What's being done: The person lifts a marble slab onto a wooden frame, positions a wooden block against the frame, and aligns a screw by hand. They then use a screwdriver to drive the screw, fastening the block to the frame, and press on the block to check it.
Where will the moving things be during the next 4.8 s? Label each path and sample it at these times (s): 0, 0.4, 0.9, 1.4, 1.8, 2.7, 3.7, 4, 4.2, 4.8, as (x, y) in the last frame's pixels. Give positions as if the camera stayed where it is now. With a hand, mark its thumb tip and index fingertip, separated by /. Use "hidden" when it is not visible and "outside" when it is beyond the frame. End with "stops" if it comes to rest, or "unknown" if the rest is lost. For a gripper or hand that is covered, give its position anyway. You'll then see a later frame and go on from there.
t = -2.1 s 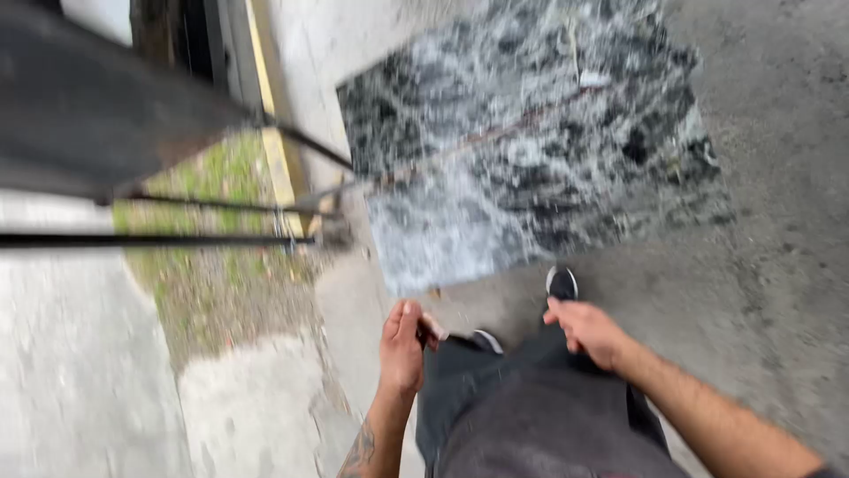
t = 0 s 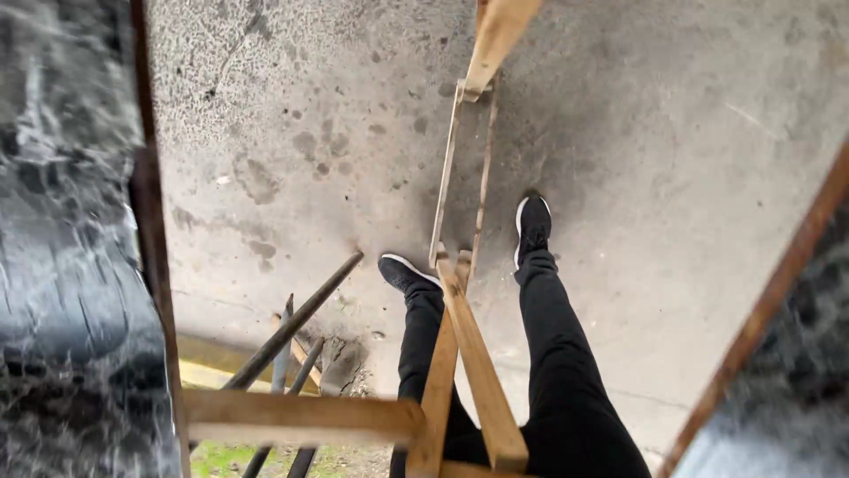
folding wooden table with marble-patterned top: hidden (460, 246) (456, 282) (456, 270) (461, 266) (480, 337) (480, 464) (458, 457) (450, 441) (415, 444)

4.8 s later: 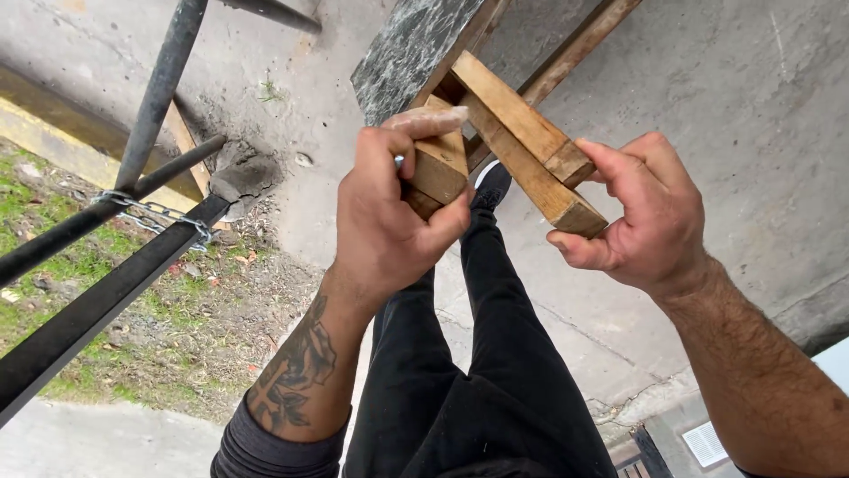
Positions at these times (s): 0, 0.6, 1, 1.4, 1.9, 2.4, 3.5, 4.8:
folding wooden table with marble-patterned top: (462, 82) (491, 86) (533, 71) (568, 51) outside outside outside outside
left hand: (467, 187)/(409, 159) (500, 235)/(429, 206) (450, 108)/(419, 107) (561, 98)/(535, 103) (606, 66)/(591, 108) (611, 62)/(589, 102) (564, 53)/(545, 91) (617, 64)/(639, 73)
right hand: (547, 254)/(587, 144) (525, 252)/(567, 139) (550, 268)/(583, 155) (545, 268)/(574, 163) (555, 235)/(609, 139) (559, 240)/(619, 139) (552, 258)/(586, 127) (560, 124)/(558, 92)

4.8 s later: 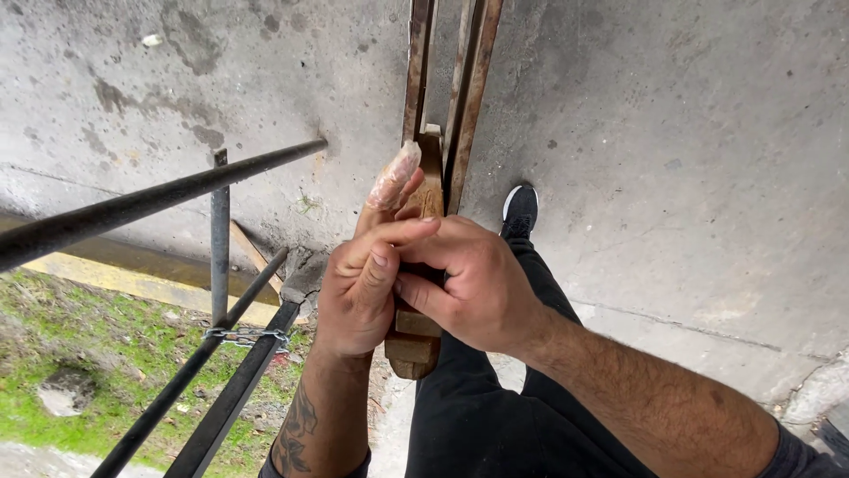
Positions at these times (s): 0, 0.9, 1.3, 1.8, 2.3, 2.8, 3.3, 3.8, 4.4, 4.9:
folding wooden table with marble-patterned top: (432, 146) (514, 158) (564, 184) (616, 226) (624, 261) (617, 256) (607, 225) (621, 169) (619, 125) (717, 110)
metal screw: hidden (516, 348) (467, 342) (499, 342) (508, 328) (494, 329) (513, 338) hidden hidden hidden
left hand: (386, 250)/(434, 225) (507, 354)/(505, 272) (512, 356)/(510, 273) (533, 349)/(542, 274) (544, 351)/(547, 272) (542, 358)/(544, 280) (532, 351)/(544, 279) (542, 354)/(550, 276) (577, 285)/(552, 274) (656, 237)/(592, 254)
right hand: (391, 280)/(384, 255) (517, 369)/(510, 373) (473, 370)/(459, 354) (499, 358)/(490, 355) (507, 349)/(498, 346) (500, 344)/(481, 346) (520, 347)/(494, 346) (529, 345)/(518, 331) (519, 354)/(505, 344) (536, 309)/(537, 330)

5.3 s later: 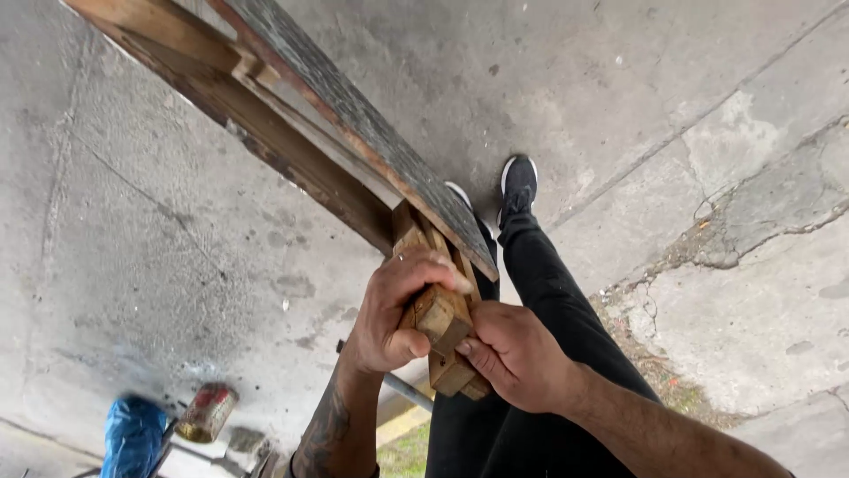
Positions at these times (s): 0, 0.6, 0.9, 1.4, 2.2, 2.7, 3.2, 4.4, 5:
folding wooden table with marble-patterned top: (345, 153) (380, 152) (377, 158) (380, 157) (385, 161) (375, 165) (343, 145) (274, 121) (306, 88)
metal screw: hidden (485, 345) (476, 348) (490, 325) (481, 332) (456, 347) (444, 315) (488, 299) (494, 281)
left hand: (406, 338)/(445, 282) (447, 335)/(460, 284) (433, 331)/(455, 278) (470, 359)/(466, 274) (473, 349)/(459, 274) (423, 356)/(420, 294) (389, 325)/(397, 256) (461, 346)/(445, 252) (463, 330)/(456, 222)
right hand: (459, 343)/(483, 345) (492, 372)/(492, 348) (483, 378)/(494, 350) (498, 352)/(499, 336) (485, 359)/(488, 333) (460, 381)/(468, 346) (458, 341)/(474, 310) (503, 313)/(493, 295) (508, 291)/(509, 286)

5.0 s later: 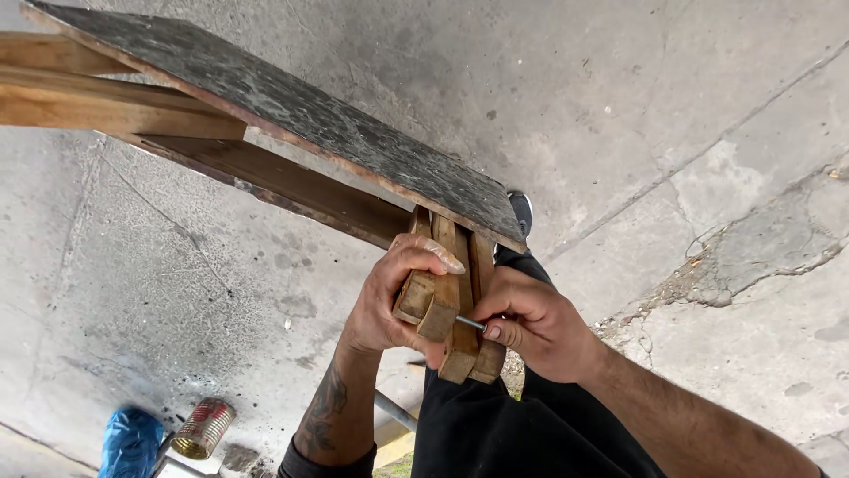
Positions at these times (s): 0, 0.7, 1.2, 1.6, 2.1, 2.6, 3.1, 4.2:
folding wooden table with marble-patterned top: (318, 159) (267, 205) (269, 219) (273, 228) (250, 233) (269, 238) (295, 232) (300, 264)
metal screw: (471, 323) (444, 347) (456, 356) (466, 364) (458, 356) (455, 365) (445, 357) (460, 360)
left hand: (441, 365)/(439, 270) (408, 374)/(401, 307) (417, 386)/(408, 323) (421, 400)/(414, 322) (399, 405)/(393, 331) (408, 408)/(395, 328) (371, 417)/(396, 318) (384, 367)/(406, 315)
right hand: (482, 333)/(485, 327) (454, 348)/(463, 347) (447, 364)/(466, 352) (468, 376)/(481, 354) (464, 372)/(471, 357) (453, 377)/(460, 360) (450, 375)/(459, 362) (462, 373)/(475, 360)

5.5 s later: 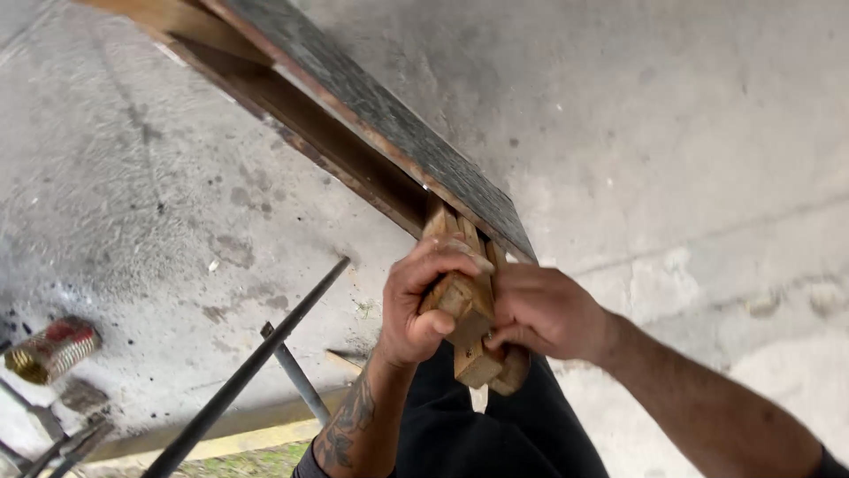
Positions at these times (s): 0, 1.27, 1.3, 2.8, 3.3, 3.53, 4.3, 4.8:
folding wooden table with marble-patterned top: (378, 153) (396, 146) (396, 145) (324, 171) (327, 194) (328, 198) (329, 184) (337, 167)
left hand: (446, 316)/(472, 263) (436, 321)/(470, 258) (436, 324)/(471, 258) (494, 327)/(424, 272) (489, 308)/(414, 269) (491, 310)/(426, 278) (492, 309)/(413, 277) (493, 310)/(406, 276)
right hand: (485, 346)/(506, 320) (481, 330)/(481, 289) (481, 332)/(482, 292) (423, 268)/(432, 271) (431, 274)/(436, 275) (437, 284)/(437, 282) (443, 263)/(437, 264) (451, 279)/(458, 267)

